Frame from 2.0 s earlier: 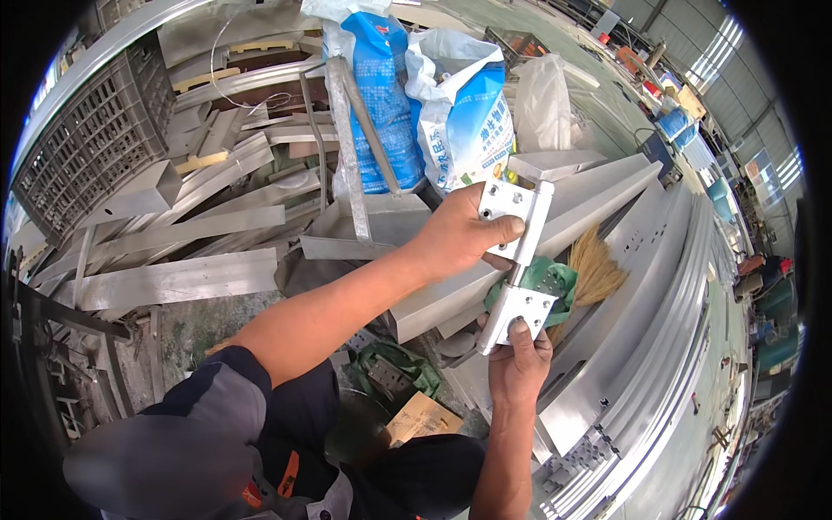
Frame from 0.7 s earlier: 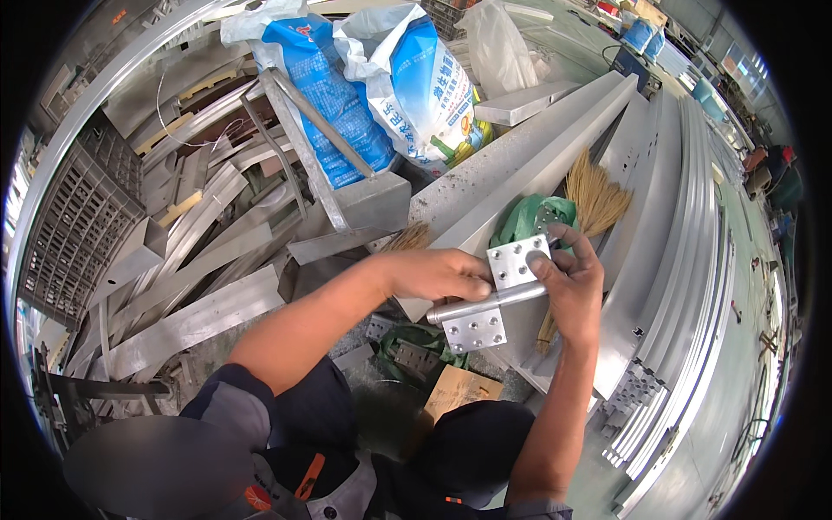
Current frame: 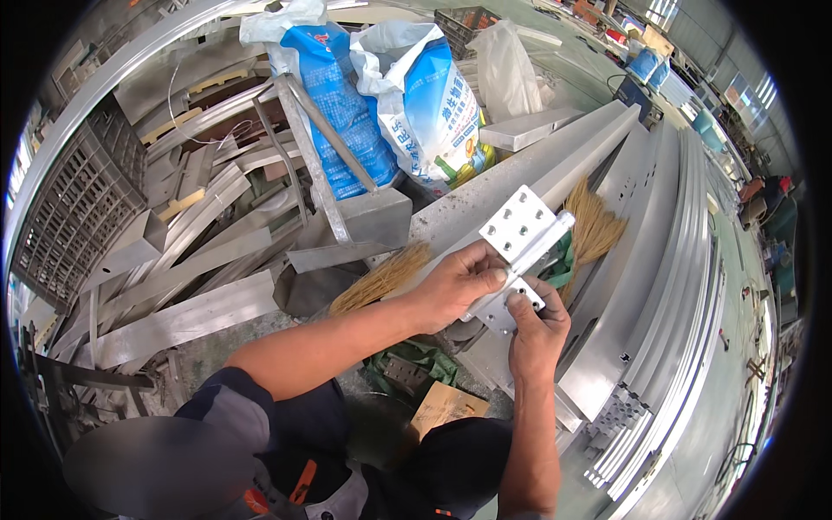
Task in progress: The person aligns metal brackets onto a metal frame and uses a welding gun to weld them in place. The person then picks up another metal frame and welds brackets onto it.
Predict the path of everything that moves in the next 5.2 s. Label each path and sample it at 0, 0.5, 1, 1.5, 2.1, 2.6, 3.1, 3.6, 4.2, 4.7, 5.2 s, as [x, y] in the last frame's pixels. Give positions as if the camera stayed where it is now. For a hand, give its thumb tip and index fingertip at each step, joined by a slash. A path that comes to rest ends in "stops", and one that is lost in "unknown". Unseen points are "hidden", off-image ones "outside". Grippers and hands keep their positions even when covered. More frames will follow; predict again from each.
silver two-leaf hinge: [517, 264] [499, 265] [513, 266] [499, 274] [485, 271] [454, 307] [574, 458] hidden hidden hidden hidden
left hand: [506, 269]/[511, 266] [495, 243]/[500, 253] [507, 262]/[506, 264] [513, 273]/[514, 259] [497, 267]/[497, 264] [462, 298]/[460, 300] [589, 454]/[573, 454] unknown
right hand: [510, 295]/[518, 283] [493, 302]/[500, 286] [518, 292]/[525, 279] [509, 296]/[517, 280] [531, 279]/[532, 271] [500, 376]/[487, 382] outside unknown

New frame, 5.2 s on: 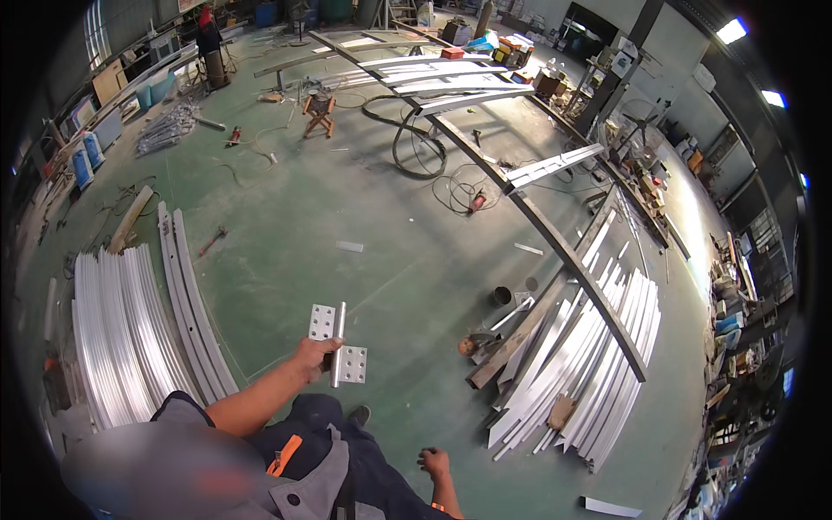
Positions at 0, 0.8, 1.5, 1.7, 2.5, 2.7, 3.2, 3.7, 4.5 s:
silver two-leaf hinge: [338, 344] [426, 215] [478, 168] [484, 165] [491, 167] [500, 169] [513, 177] [503, 177] [516, 173]
left hand: [340, 340]/[339, 340] [430, 212]/[426, 216] [481, 165]/[477, 169] [488, 163]/[483, 168] [495, 165]/[489, 170] [504, 167]/[499, 173] [517, 175]/[511, 181] [508, 175]/[503, 181] [516, 170]/[511, 174]
right hand: [422, 452]/[420, 451] [480, 341]/[477, 344] [524, 236]/[523, 242] [528, 216]/[529, 221] [518, 191]/[531, 203] [519, 193]/[527, 204] [514, 195]/[521, 206] [520, 193]/[523, 206] [496, 200]/[497, 212]

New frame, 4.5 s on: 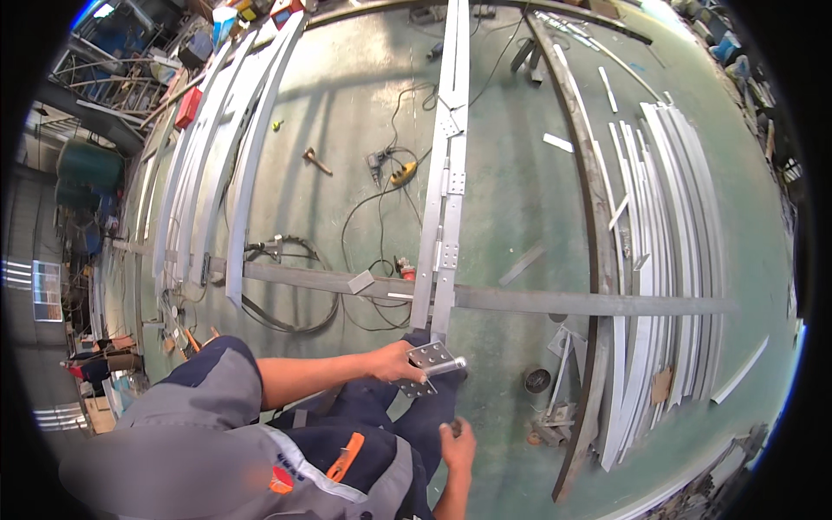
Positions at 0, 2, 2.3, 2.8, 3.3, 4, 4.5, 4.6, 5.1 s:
silver two-leaf hinge: [428, 368] outside outside outside outside outside stops
left hand: [425, 382]/[422, 372] outside outside outside outside outside outside outside outside
right hand: [442, 427]/[457, 419] outside outside outside outside outside outside outside outside

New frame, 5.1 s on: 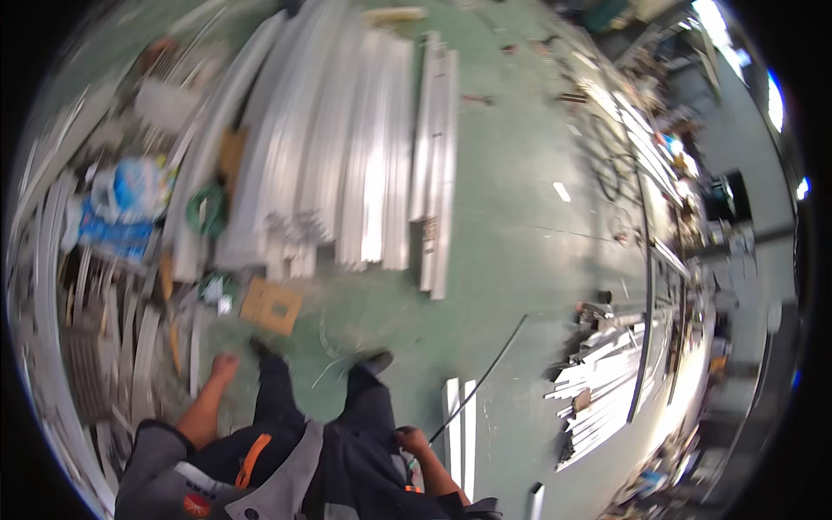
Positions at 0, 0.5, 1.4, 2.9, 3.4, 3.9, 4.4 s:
welding gun with black hose: hidden hidden hidden hidden [636, 161] [622, 178] [635, 162]
left hand: [237, 356]/[235, 358] [363, 317]/[356, 312] [568, 273]/[563, 267] [613, 156]/[608, 155] [632, 160]/[629, 159] [621, 181]/[617, 179] [630, 162]/[627, 163]
right hand: [395, 432]/[397, 430] [463, 425]/[460, 424] [521, 383]/[512, 382] [627, 241]/[624, 243] [643, 212]/[639, 214] [629, 172]/[624, 172] [625, 164]/[620, 165]

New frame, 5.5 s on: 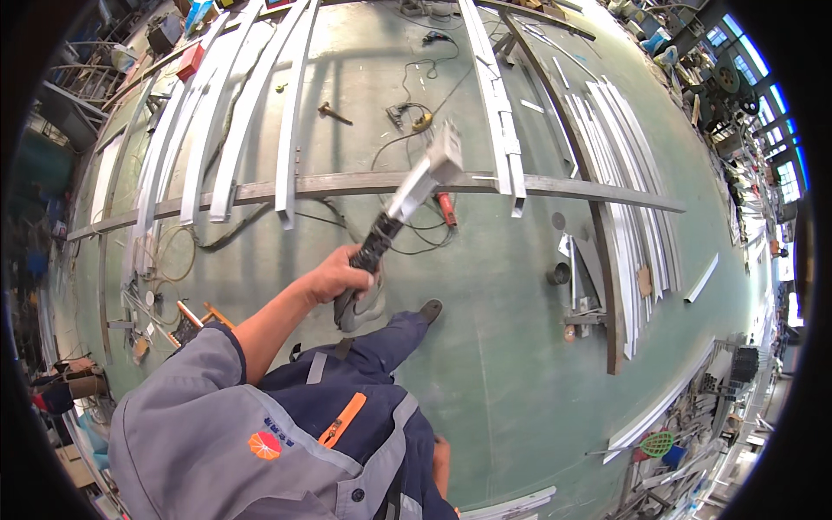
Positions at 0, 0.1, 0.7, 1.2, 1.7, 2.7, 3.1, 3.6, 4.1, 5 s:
welding gun with black hose: [400, 212] [443, 236] [550, 262] [567, 243] [557, 243] [533, 220] [525, 180] [563, 104] [590, 43] [535, 87]
left hand: [372, 283]/[378, 271] [410, 297]/[413, 287] [516, 293]/[505, 286] [554, 275]/[538, 282] [568, 270]/[559, 286] [542, 219]/[536, 229] [551, 224]/[539, 228] [591, 244]/[590, 253] [568, 206]/[563, 215] [566, 99]/[556, 98]
right hand: [430, 438]/[432, 433] [450, 429]/[453, 423] [559, 390]/[557, 388] [636, 285]/[631, 285] [637, 154]/[632, 151] [525, 205]/[528, 215] [515, 181]/[514, 189] [580, 86]/[578, 92] [583, 39]/[580, 43] [548, 95]/[543, 97]

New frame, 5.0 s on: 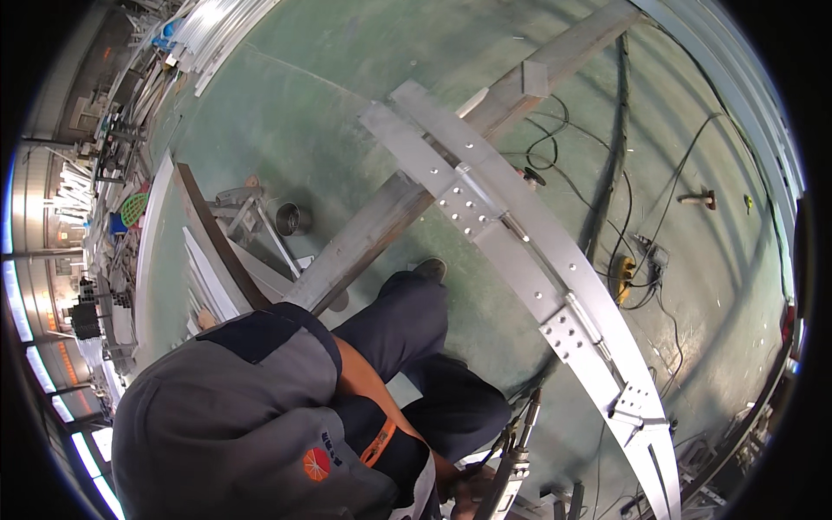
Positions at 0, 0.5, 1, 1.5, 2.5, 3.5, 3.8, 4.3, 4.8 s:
welding gun with black hose: [507, 474] [484, 447] [385, 403] [375, 393] [375, 393] hidden hidden hidden hidden
six-hole hinge bracket with pin: [465, 208] [465, 208] [465, 208] [467, 202] [467, 206] [469, 209] [476, 215] [480, 221] [484, 227]
long aluminium square tube: [582, 364] [582, 364] [582, 364] [582, 364] [573, 350] [548, 323] [539, 320] stops
left hand: [431, 495]/[452, 485] [422, 430]/[446, 415] [423, 227]/[437, 188] [438, 204]/[468, 160] [431, 211]/[471, 166] [446, 222]/[482, 179] [454, 223]/[487, 180] [447, 223]/[475, 170] [454, 235]/[487, 186]
right hand: [471, 478]/[477, 468] [452, 451]/[469, 442] [376, 428]/[399, 424] [383, 414]/[404, 385] [514, 276]/[509, 267] [477, 300]/[505, 275] [482, 260]/[517, 211] [476, 264]/[530, 224] [485, 273]/[528, 224]

